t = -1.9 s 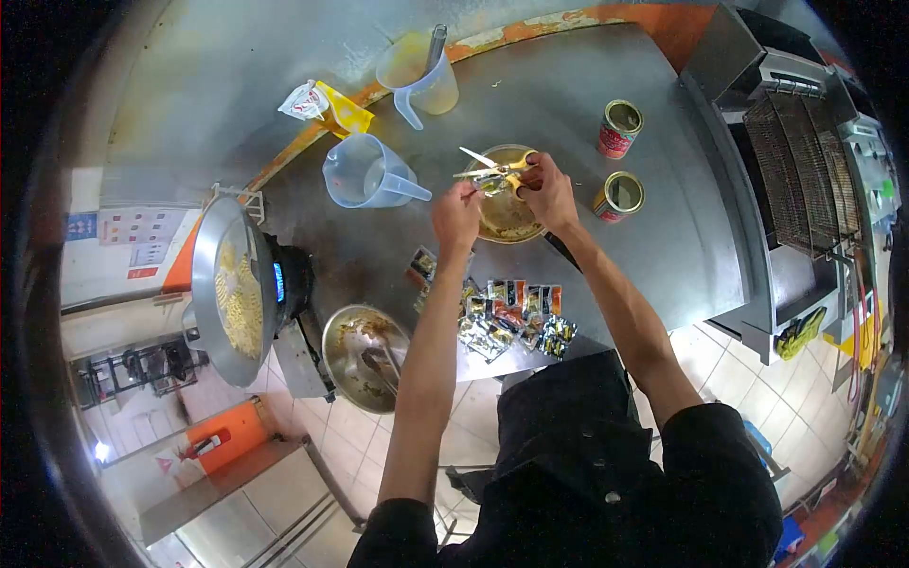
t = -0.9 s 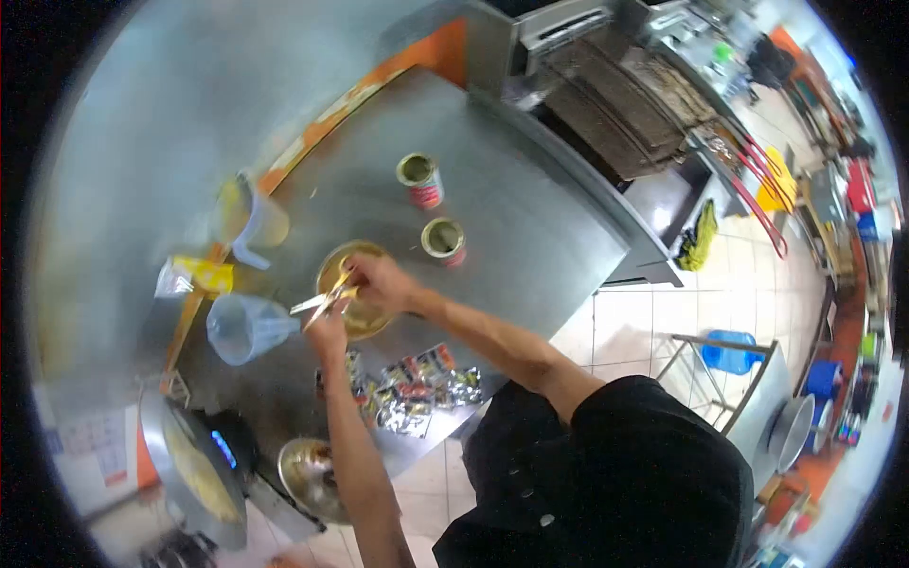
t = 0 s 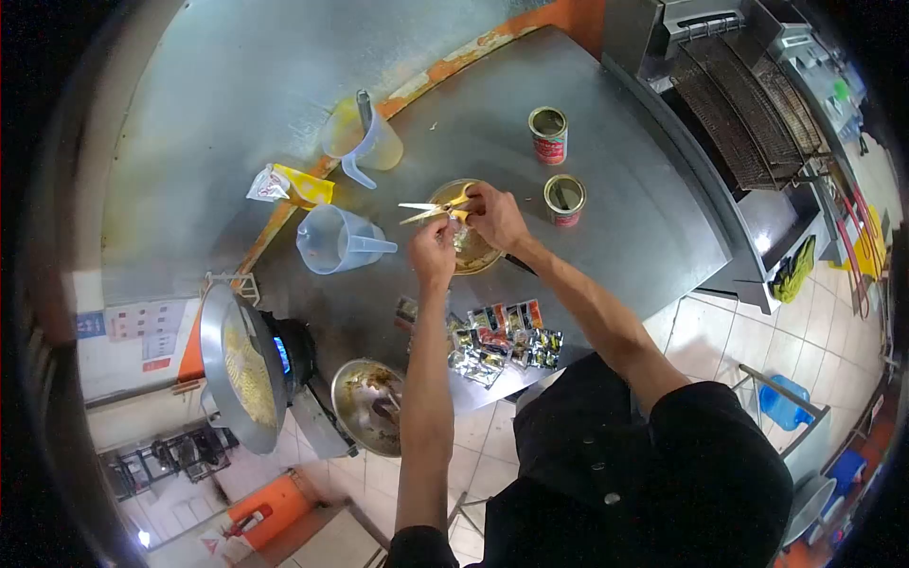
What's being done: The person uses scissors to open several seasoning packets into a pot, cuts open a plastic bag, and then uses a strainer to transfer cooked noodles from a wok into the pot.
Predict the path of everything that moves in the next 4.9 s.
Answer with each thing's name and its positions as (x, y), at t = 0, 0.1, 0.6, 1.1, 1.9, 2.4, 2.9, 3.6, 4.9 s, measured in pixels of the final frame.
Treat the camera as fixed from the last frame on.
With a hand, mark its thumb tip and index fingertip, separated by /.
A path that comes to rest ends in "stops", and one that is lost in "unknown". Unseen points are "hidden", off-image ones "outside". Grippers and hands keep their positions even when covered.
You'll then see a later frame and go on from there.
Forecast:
yellow-handled scissors: (443, 209) (441, 211) (439, 218) (451, 206) (454, 210) (452, 202) (453, 210) (455, 200) (508, 233)
silver foil seasoning packet: (457, 231) (454, 232) (449, 232) (438, 224) (440, 227) (451, 228) (441, 226) (443, 221) (403, 306)
left hand: (450, 222)/(444, 221) (452, 221)/(445, 219) (445, 228)/(435, 221) (448, 222)/(437, 217) (445, 223)/(437, 218) (458, 222)/(448, 217) (449, 222)/(436, 213) (448, 226)/(436, 222) (402, 300)/(395, 297)
right hand: (473, 214)/(472, 190) (471, 217)/(469, 194) (466, 217)/(464, 193) (473, 215)/(471, 189) (474, 217)/(470, 190) (476, 210)/(475, 187) (474, 216)/(471, 191) (476, 213)/(477, 190) (530, 255)/(531, 229)

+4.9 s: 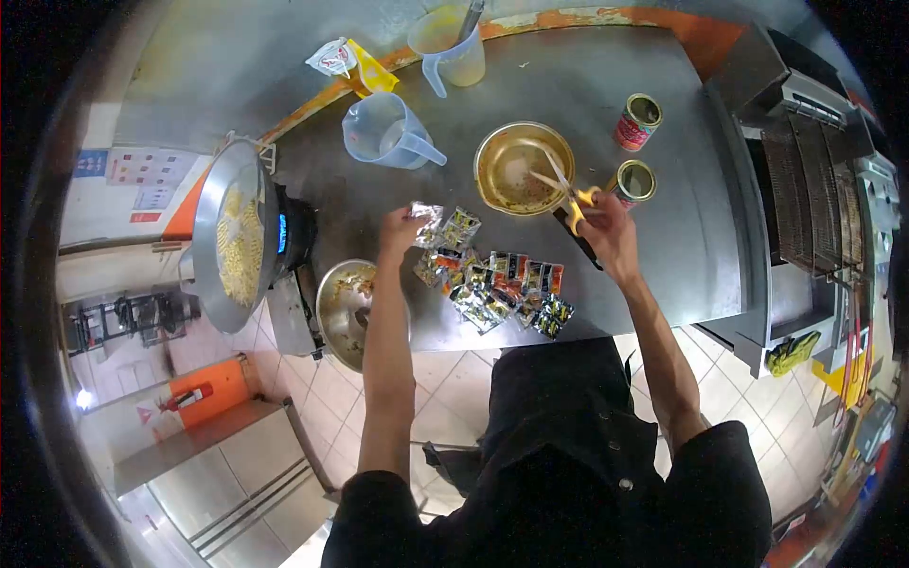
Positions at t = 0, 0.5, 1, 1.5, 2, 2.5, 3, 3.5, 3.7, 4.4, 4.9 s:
yellow-handled scissors: (570, 192) (597, 316) (604, 367) (647, 375) (637, 464) (677, 449) (669, 447) (689, 464) (683, 466) (660, 496) (587, 354)
silver foil seasoning packet: (426, 223) (409, 240) stops
red-handled fryer basket of chicken: hidden hidden hidden (879, 293) (868, 249) (887, 270) (891, 251) (873, 220) stops
left hand: (429, 216)/(421, 211) (554, 302)/(548, 271) (621, 354)/(617, 374) (655, 369)/(651, 383) (644, 449)/(646, 455) (680, 442)/(684, 446) (676, 437)/(680, 439) (695, 454)/(696, 456) (688, 457)/(691, 452) (675, 493)/(669, 462) (598, 353)/(585, 332)
right hand: (583, 221)/(592, 198) (598, 342)/(603, 334) (643, 444)/(637, 432) (865, 395)/(866, 394) (869, 310)/(868, 308) (886, 348)/(886, 345) unknown

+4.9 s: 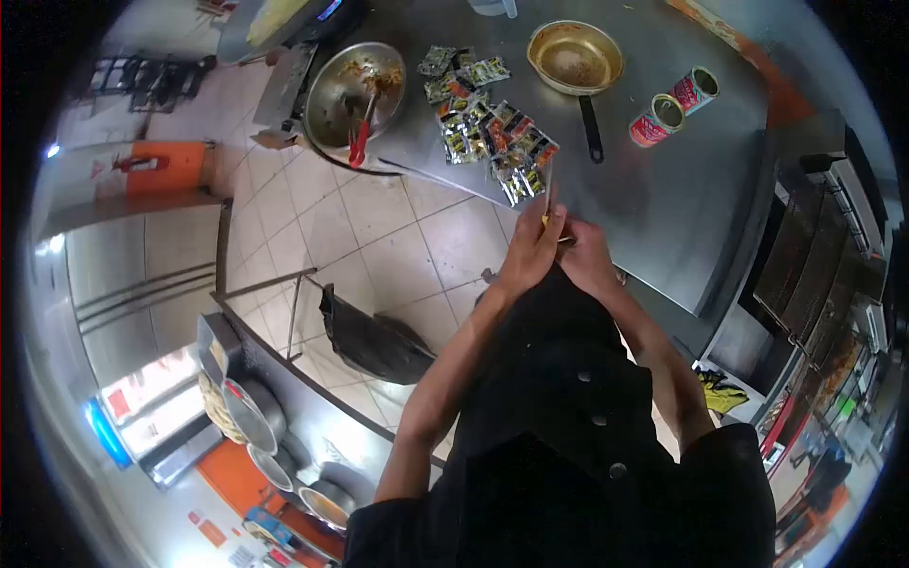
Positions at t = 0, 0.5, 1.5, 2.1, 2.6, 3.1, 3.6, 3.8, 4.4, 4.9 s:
yellow-handled scissors: (547, 213) (531, 136) (527, 70) (511, 72) (524, 64) (513, 43) (507, 43) (502, 53) (509, 50) (495, 53)
clear and orange seasoning packet: hidden (496, 140) (460, 87) (471, 68) (453, 60) (448, 40) (435, 54) (431, 51) (422, 52) (417, 56)
left hand: (562, 208)/(555, 196) (498, 151)/(493, 122) (445, 79)/(448, 76) (438, 78)/(460, 86) (438, 67)/(431, 61) (449, 78)/(438, 50) (432, 60)/(444, 65) (424, 53)/(436, 57) (424, 48)/(432, 53) (417, 55)/(406, 72)
right hand: (547, 238)/(549, 228) (533, 147)/(554, 129) (490, 75)/(527, 60) (473, 70)/(507, 66) (481, 63)/(523, 56) (471, 52)/(520, 35) (471, 56)/(514, 42) (467, 65)/(506, 46) (468, 54)/(510, 36) (456, 64)/(499, 45)

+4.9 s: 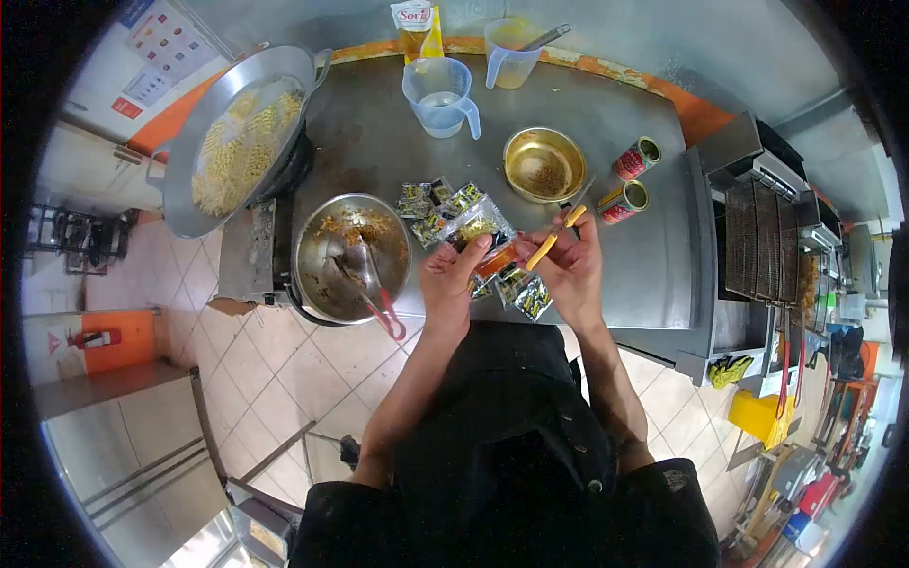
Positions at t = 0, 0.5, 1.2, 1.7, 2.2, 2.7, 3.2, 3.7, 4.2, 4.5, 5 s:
yellow-handled scissors: (562, 226) (539, 293) (535, 282) (538, 281) (538, 281) (563, 194) (564, 168) (566, 157) stops
clear and orange seasoning packet: (483, 234) (479, 228) (493, 225) (499, 227) (502, 225) (541, 155) (542, 145) stops
left hand: (480, 232)/(474, 252) (483, 221)/(485, 213) (496, 219)/(496, 216) (501, 219)/(499, 219) (506, 216)/(506, 214) (548, 146)/(544, 148) (549, 138)/(545, 143) stops
right hand: (529, 241)/(560, 215) (537, 336)/(535, 308) (531, 314)/(534, 299) (531, 313)/(535, 300) (530, 311)/(535, 300) (557, 216)/(562, 233) (560, 176)/(561, 199) (563, 161)/(562, 188) stops

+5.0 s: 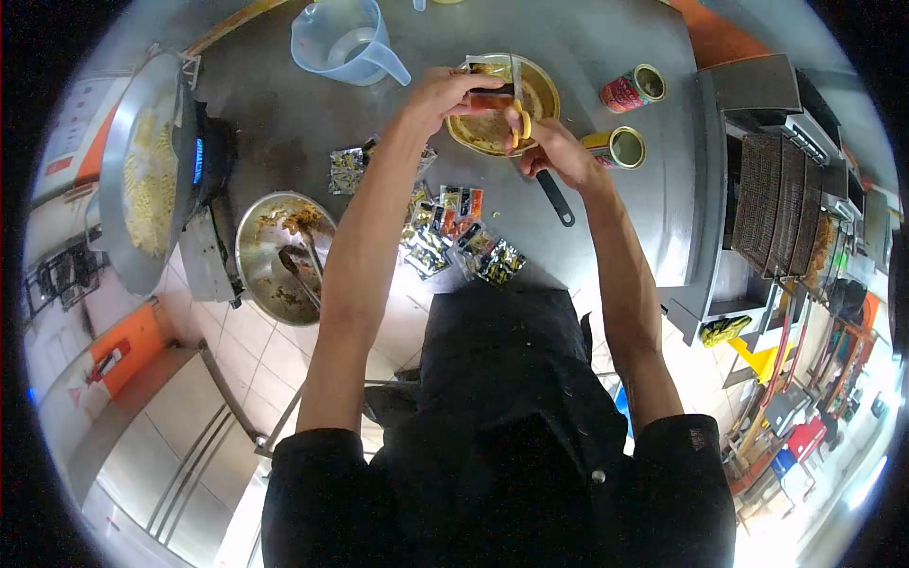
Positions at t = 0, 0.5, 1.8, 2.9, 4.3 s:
yellow-handled scissors: (518, 106) (517, 105) (515, 99) (543, 128) (509, 77)
left hand: (496, 76)/(492, 80) (498, 75)/(496, 80) (501, 76)/(495, 79) (482, 85)/(473, 77) (489, 90)/(492, 80)
right hand: (514, 110)/(512, 144) (513, 109)/(513, 142) (511, 107)/(511, 137) (533, 139)/(550, 164) (508, 96)/(513, 96)

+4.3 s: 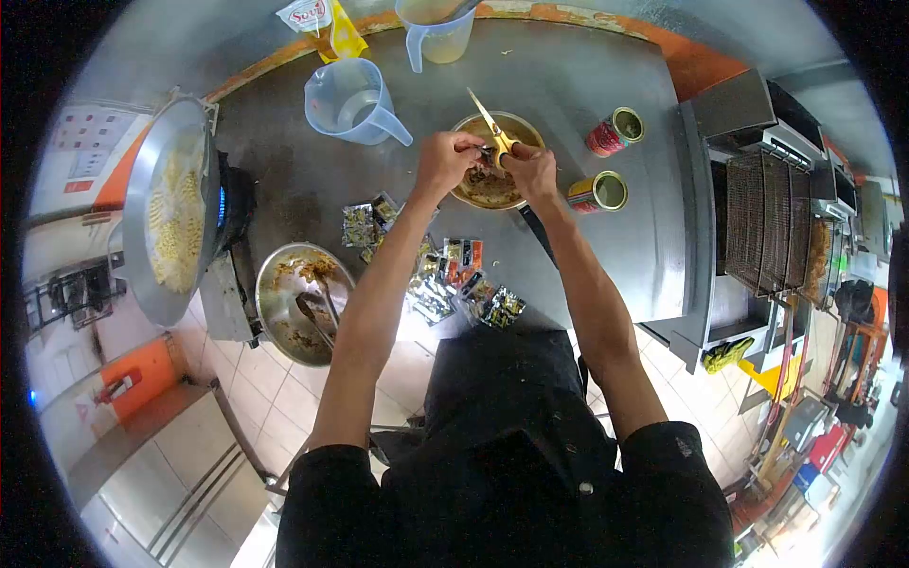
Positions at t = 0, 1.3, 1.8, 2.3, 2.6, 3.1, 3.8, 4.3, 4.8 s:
yellow-handled scissors: (498, 135) (492, 147) (498, 140) (498, 139) (493, 142) (495, 137) (522, 157) (497, 181) (529, 195)
clear and orange seasoning packet: (486, 155) (486, 161) (491, 156) (491, 159) (491, 163) (482, 157) (454, 159) (418, 163) (456, 138)
left hand: (481, 149)/(483, 139) (485, 149)/(485, 148) (489, 155)/(488, 148) (487, 154)/(489, 148) (493, 154)/(489, 150) (482, 146)/(477, 142) (441, 157)/(437, 154) (406, 172)/(412, 172) (448, 141)/(454, 147)
right hand: (499, 153)/(504, 152) (502, 161)/(508, 161) (509, 156)/(514, 153) (508, 158)/(510, 157) (506, 157)/(511, 157) (509, 153)/(515, 150) (516, 174)/(529, 183) (506, 181)/(490, 205) (522, 196)/(522, 224)

